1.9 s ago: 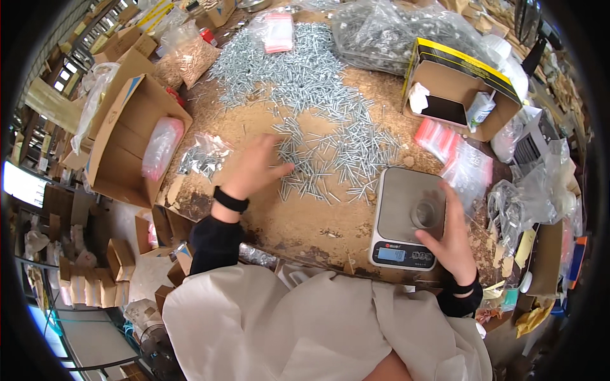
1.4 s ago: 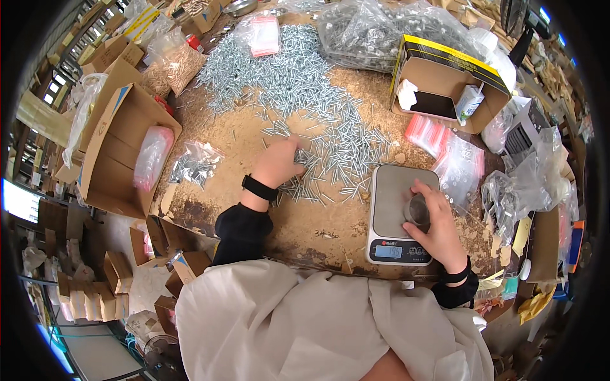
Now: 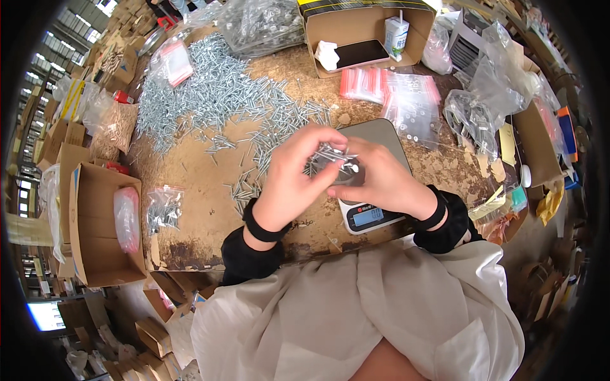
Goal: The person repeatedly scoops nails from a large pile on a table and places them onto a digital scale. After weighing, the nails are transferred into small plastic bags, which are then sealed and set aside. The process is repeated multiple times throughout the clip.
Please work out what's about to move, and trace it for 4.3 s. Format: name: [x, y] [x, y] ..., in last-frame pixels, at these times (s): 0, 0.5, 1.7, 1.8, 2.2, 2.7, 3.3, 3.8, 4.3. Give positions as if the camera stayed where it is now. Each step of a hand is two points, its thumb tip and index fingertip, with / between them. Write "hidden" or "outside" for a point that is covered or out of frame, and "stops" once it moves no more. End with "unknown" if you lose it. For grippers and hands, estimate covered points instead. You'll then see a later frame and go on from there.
small clear plastic cup: [349, 171] [368, 176] [370, 164] stops
handful of silver nails: [331, 158] [357, 171] [369, 164] stops
small metal brackets: hidden hidden hidden hidden hidden hidden [462, 128] [460, 133] [461, 144]
left hand: [334, 161]/[338, 141] [362, 174]/[365, 157] [302, 180]/[302, 159] [301, 179]/[302, 158] [370, 176]/[367, 138] [316, 153]/[319, 147] [333, 163]/[334, 158] [343, 168]/[345, 163] [343, 169]/[345, 165]
right hand: [336, 194]/[332, 156] [354, 191]/[355, 153] [417, 339]/outside [413, 341]/outside [405, 335]/[383, 370] [474, 161]/[473, 145] [460, 138]/[470, 109] [460, 143]/[460, 124] [458, 149]/[457, 131]

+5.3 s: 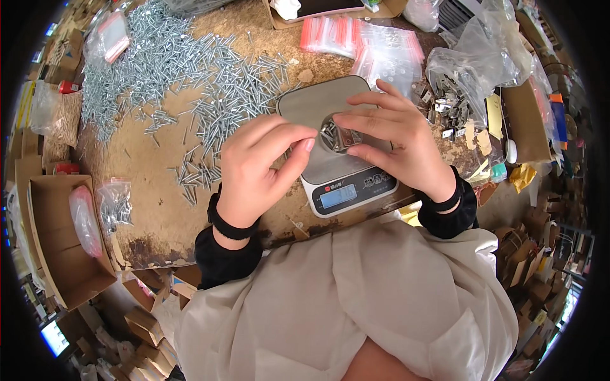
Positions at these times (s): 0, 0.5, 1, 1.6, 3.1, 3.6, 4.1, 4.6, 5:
small clear plastic cup: [338, 133] [338, 133] [338, 133] [338, 133] [338, 133] [338, 133] [357, 145] [360, 170] [392, 148]
handful of silver nails: [333, 133] [333, 133] [333, 133] [333, 133] [333, 133] [333, 133] [355, 145] [334, 170] [336, 171]
small metal brackets: [347, 136] [340, 135] [340, 135] [340, 135] [340, 135] [349, 141] [358, 147] hidden hidden
small clear zip bag: hidden hidden [395, 80] [378, 174] [324, 230] [306, 202] [312, 154] [331, 174] [337, 174]
left hand: [306, 140]/[308, 133] [304, 138]/[307, 132] [298, 136]/[302, 131] [342, 193]/[331, 113] [329, 197]/[333, 209] [328, 219]/[339, 158] [320, 155]/[320, 130] [365, 196]/[362, 145] [365, 192]/[359, 165]
right hand: [355, 151]/[341, 121] [400, 108]/[394, 101] [415, 98]/[413, 82] [389, 163]/[388, 156] [345, 211]/[348, 204] [347, 203]/[339, 177] [357, 173]/[345, 83] [360, 197]/[322, 103] [399, 161]/[357, 91]

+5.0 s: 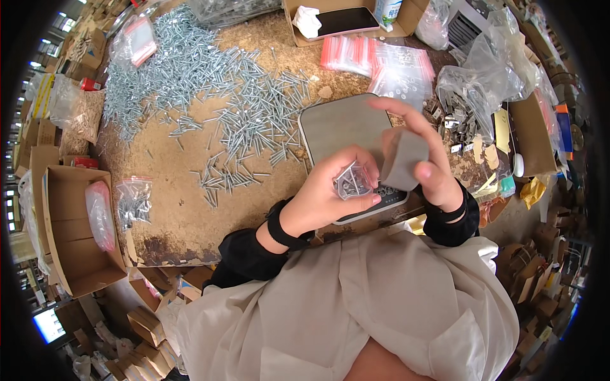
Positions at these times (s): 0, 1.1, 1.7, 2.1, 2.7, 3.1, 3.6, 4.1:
small clear plastic cup: [402, 159] [373, 134] stops
handful of silver nails: [352, 180] [346, 185] hidden hidden [207, 188] hidden hidden hidden
small clear zip bag: [353, 182] [343, 187] [367, 196] [364, 214] [208, 183] [132, 205] stops
left hand: [377, 201]/[372, 176] [367, 198]/[365, 152] [356, 196]/[354, 190] [359, 220]/[361, 217] [161, 212]/[167, 211] [131, 162]/[119, 158] [141, 97]/[127, 111] [183, 102]/[165, 98]
right hand: [407, 170]/[372, 107] [360, 201]/[367, 179] [382, 208]/[395, 202] [369, 217]/[377, 213] [404, 199]/[414, 197] [409, 157]/[413, 155] [399, 150]/[402, 150] [398, 170]/[400, 163]

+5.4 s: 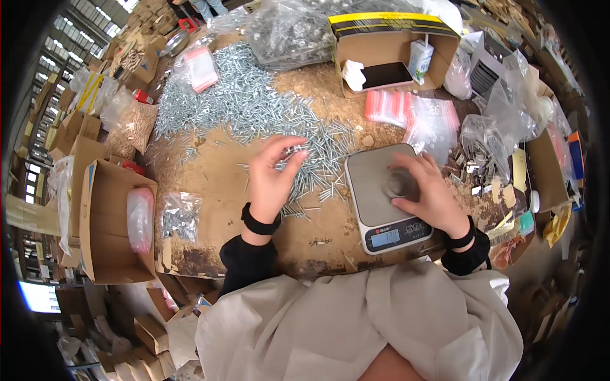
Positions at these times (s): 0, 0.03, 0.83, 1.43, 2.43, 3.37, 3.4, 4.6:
small clear plastic cup: [400, 184] [397, 187] [390, 193] stops
handful of silver nails: [295, 151] [302, 154] [391, 191] stops
left hand: [304, 153]/[302, 143] [314, 157]/[312, 146] [384, 207]/[394, 200] [364, 183]/[372, 179] [319, 199]/[318, 188] [314, 209]/[310, 202] [315, 209]/[310, 203] [386, 190]/[377, 184]
right hand: [401, 202]/[397, 155] [397, 204]/[393, 156] [415, 212]/[427, 152] [463, 194]/[465, 176] [454, 185]/[455, 175] [437, 181]/[449, 167] [437, 180]/[449, 166] [462, 199]/[467, 180]

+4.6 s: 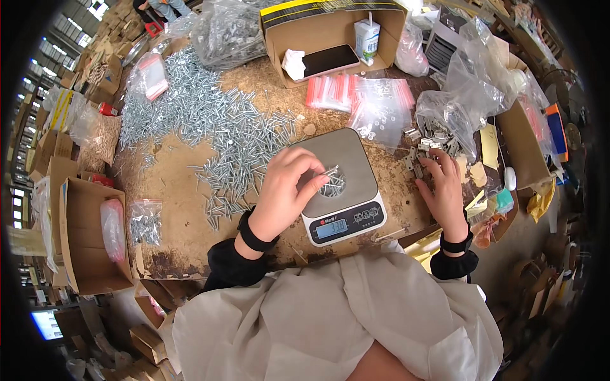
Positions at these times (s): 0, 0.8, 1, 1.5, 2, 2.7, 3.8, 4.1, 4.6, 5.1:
small metal brackets: hidden hidden hidden hidden hidden [414, 135] [358, 155] [329, 173] [332, 179] [332, 179]
left hand: [326, 178]/[316, 173] [248, 149]/[241, 145] [268, 156]/[263, 151] [273, 162]/[271, 159] [278, 167]/[276, 164] [283, 170]/[282, 165] stops
right hand: [422, 181]/[426, 160] [417, 175]/[419, 160] [418, 178]/[419, 168] [408, 161]/[413, 146] [412, 154]/[415, 149] [414, 149]/[420, 138] [359, 162]/[364, 155] [330, 175]/[332, 167] [343, 167]/[347, 162] [422, 145]/[428, 150]

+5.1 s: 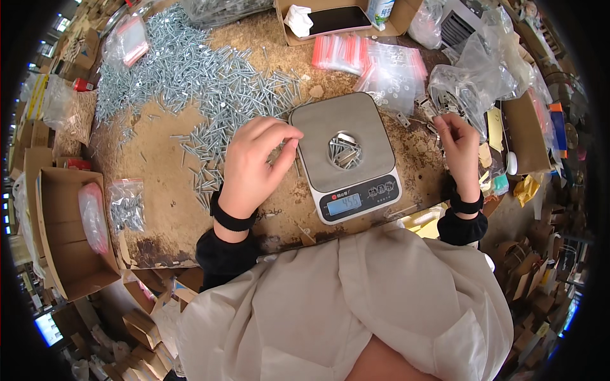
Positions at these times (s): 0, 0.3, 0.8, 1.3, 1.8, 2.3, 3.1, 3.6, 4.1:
small clear zip bag: hidden hidden hidden [388, 81] [374, 89] [342, 169] [347, 176] [338, 210] [313, 207]
left hand: [292, 140]/[293, 135] [290, 140]/[292, 134] [291, 141]/[294, 136] [291, 142]/[294, 137] [294, 145]/[295, 140] [325, 178]/[317, 148] [348, 197]/[332, 189] [337, 191]/[327, 196] [334, 213]/[337, 170]
right hand: [437, 119]/[441, 125] [455, 107]/[463, 124] [447, 106]/[462, 130] [390, 115]/[399, 111] [379, 89]/[391, 90] [358, 154]/[373, 150] [350, 182]/[340, 189] [352, 200]/[353, 204] [343, 202]/[338, 199]

